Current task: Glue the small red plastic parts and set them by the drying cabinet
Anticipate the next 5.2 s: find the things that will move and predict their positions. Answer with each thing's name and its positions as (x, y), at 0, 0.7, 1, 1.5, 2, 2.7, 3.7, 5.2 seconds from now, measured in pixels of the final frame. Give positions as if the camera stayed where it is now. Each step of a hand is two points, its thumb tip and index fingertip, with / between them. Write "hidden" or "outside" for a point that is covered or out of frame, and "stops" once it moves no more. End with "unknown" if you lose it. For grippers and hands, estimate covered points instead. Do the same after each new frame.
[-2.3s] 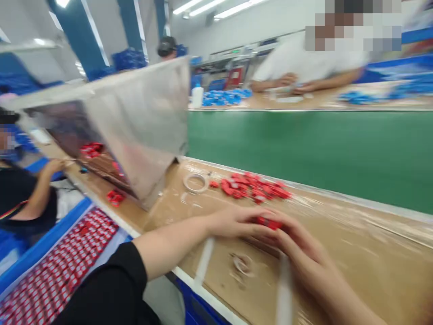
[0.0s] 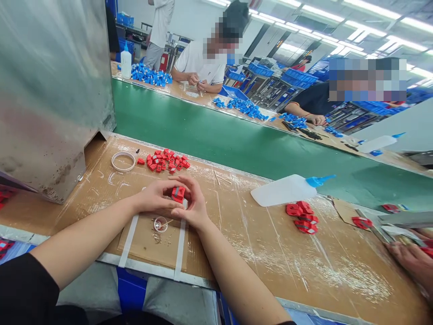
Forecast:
red plastic housing: (178, 194) (169, 191) (170, 195) (171, 201) (169, 202) (165, 198) (164, 188) (172, 200)
left hand: (184, 209)/(188, 194) (183, 206)/(185, 193) (183, 212)/(182, 195) (189, 220)/(183, 206) (190, 221)/(183, 208) (183, 199)/(185, 208) (184, 204)/(176, 191) (188, 211)/(186, 199)
right hand: (171, 212)/(180, 177) (185, 193)/(179, 178) (173, 222)/(178, 179) (178, 223)/(182, 187) (184, 227)/(183, 190) (190, 219)/(186, 189) (186, 187)/(167, 184) (174, 222)/(176, 180)

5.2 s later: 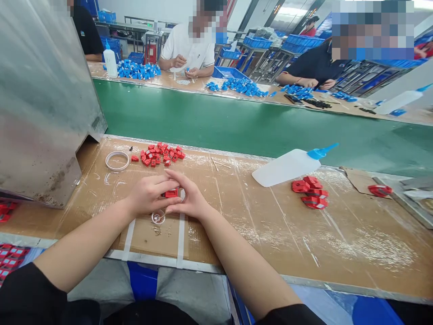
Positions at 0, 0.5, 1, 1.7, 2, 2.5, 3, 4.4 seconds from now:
red plastic housing: (171, 193) (174, 194) (171, 179) (325, 218) stops
white glue bottle with blue nozzle: (288, 167) (288, 167) (288, 167) (278, 159) (257, 162) (202, 207) (196, 218) (187, 212)
left hand: (181, 202)/(179, 190) (182, 201)/(179, 192) (168, 179)/(172, 176) (157, 167)/(162, 174) (157, 166)/(161, 175) (153, 163)/(160, 175) (155, 165)/(161, 177) (158, 168)/(161, 178)
right hand: (166, 214)/(165, 173) (167, 211)/(164, 179) (166, 186)/(166, 175) (268, 162)/(289, 158) (240, 172)/(260, 159) (197, 221)/(201, 196) (209, 218)/(189, 209) (193, 207)/(181, 205)

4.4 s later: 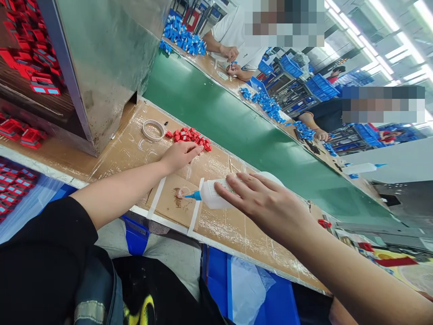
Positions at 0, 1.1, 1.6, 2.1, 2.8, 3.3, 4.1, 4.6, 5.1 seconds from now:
white glue bottle with blue nozzle: (227, 193) (227, 194) (226, 194) (224, 197) (261, 191) (307, 174) (306, 180) stops
red plastic housing: hidden hidden hidden hidden hidden hidden (20, 140) (24, 146) (26, 149)
red plastic housing: hidden hidden hidden hidden hidden hidden outside (6, 145) (16, 155)
left hand: (204, 147)/(197, 158) (203, 147)/(193, 158) (202, 147)/(191, 158) (203, 147)/(195, 158) (206, 143)/(200, 151) (206, 142)/(199, 146) (221, 170)/(201, 169) (22, 143)/(5, 141) (48, 150)/(34, 137)
right hand: (238, 190)/(222, 186) (240, 191)/(221, 186) (237, 192)/(221, 187) (230, 201)/(221, 189) (248, 193)/(262, 185) (294, 171)/(308, 177) (228, 148)/(217, 146) (209, 152)/(202, 150) (206, 153)/(200, 152)

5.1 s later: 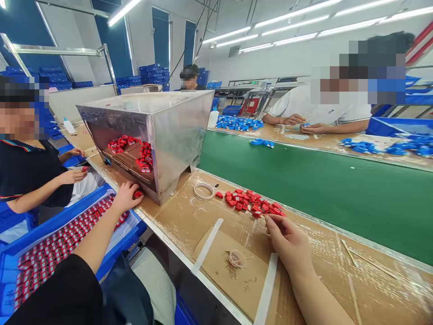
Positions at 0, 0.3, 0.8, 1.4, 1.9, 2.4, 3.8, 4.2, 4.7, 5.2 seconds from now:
red plastic housing: (137, 193) (147, 208) (193, 207) (245, 201) (252, 209) (260, 218) (261, 220) (265, 219) (266, 216) (261, 217)
red plastic housing: (134, 195) (144, 210) (193, 221) hidden hidden hidden hidden hidden hidden hidden
thin wooden glue stick: hidden hidden hidden (241, 250) (246, 252) (273, 234) (261, 224) (261, 222) (258, 246) (246, 248)
left hand: (142, 196)/(139, 189) (151, 212)/(149, 205) (182, 197)/(194, 205) (254, 208)/(247, 207) (257, 217)/(250, 214) (257, 226)/(253, 221) (254, 227)/(253, 223) (257, 224)/(255, 220) stops
right hand: (265, 218)/(264, 218) (265, 216)/(262, 217) (266, 233)/(273, 248) (242, 249)/(262, 264) (249, 246)/(275, 261) (292, 230)/(298, 252) (282, 224)/(294, 244) (283, 224)/(294, 243) (276, 242)/(299, 261) (259, 252)/(278, 262)

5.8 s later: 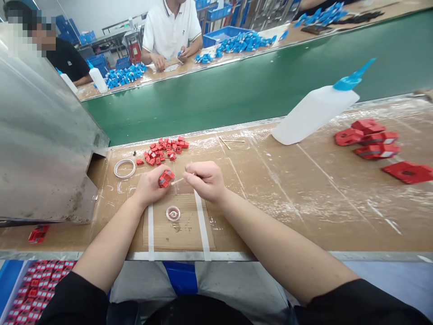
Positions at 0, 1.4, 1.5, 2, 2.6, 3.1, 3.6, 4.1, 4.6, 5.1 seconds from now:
red plastic housing: (166, 179) (149, 165) (149, 166) (152, 172) (154, 171) (163, 176) (161, 179) (161, 181) (154, 175) (166, 177)
thin wooden glue stick: (178, 181) (173, 212) stops
small red plastic insert: hidden (171, 164) (170, 165) (172, 166) (176, 167) (171, 174) (164, 174) (163, 175) hidden hidden
left hand: (171, 180)/(169, 176) (160, 166)/(158, 167) (159, 166)/(156, 166) (162, 170)/(157, 167) (165, 173)/(161, 170) (170, 180)/(170, 172) (171, 180)/(165, 175) (171, 182)/(166, 177) (168, 174)/(171, 177) (165, 173)/(172, 190)
right hand: (183, 174)/(202, 182) (174, 173)/(172, 161) (174, 173)/(170, 161) (172, 173)/(176, 174) (174, 161)/(173, 165) (172, 168)/(175, 173) (166, 174)/(171, 175) (164, 174)/(172, 177) (167, 183)/(157, 166) (168, 181)/(161, 166)

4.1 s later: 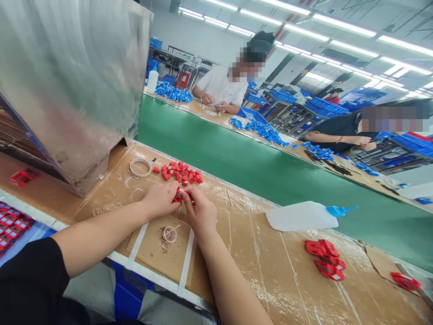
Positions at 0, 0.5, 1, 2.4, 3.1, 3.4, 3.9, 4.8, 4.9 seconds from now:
red plastic housing: (178, 195) (181, 188) (195, 198) (211, 210) (320, 263) stops
red plastic housing: hidden (169, 206) (172, 210) (166, 190) (178, 189) (181, 189) (182, 192) (181, 199) (181, 199)
thin wooden glue stick: (174, 230) (174, 230) (174, 230) (174, 230) (174, 230) (173, 227) (178, 233) (193, 200) (192, 201)
left hand: (179, 200)/(177, 193) (187, 193)/(184, 197) (189, 192)/(180, 209) (181, 184)/(179, 177) (185, 201)/(189, 181) (188, 203)/(190, 185) (189, 205)/(191, 188) (185, 211)/(191, 196) (186, 211)/(190, 195)
right hand: (185, 192)/(184, 197) (183, 201)/(186, 182) (185, 200)/(190, 184) (195, 208)/(197, 203) (216, 209)/(215, 218) (174, 224)/(186, 232) (185, 224)/(195, 235) (199, 198)/(198, 211) (200, 199)/(199, 211)

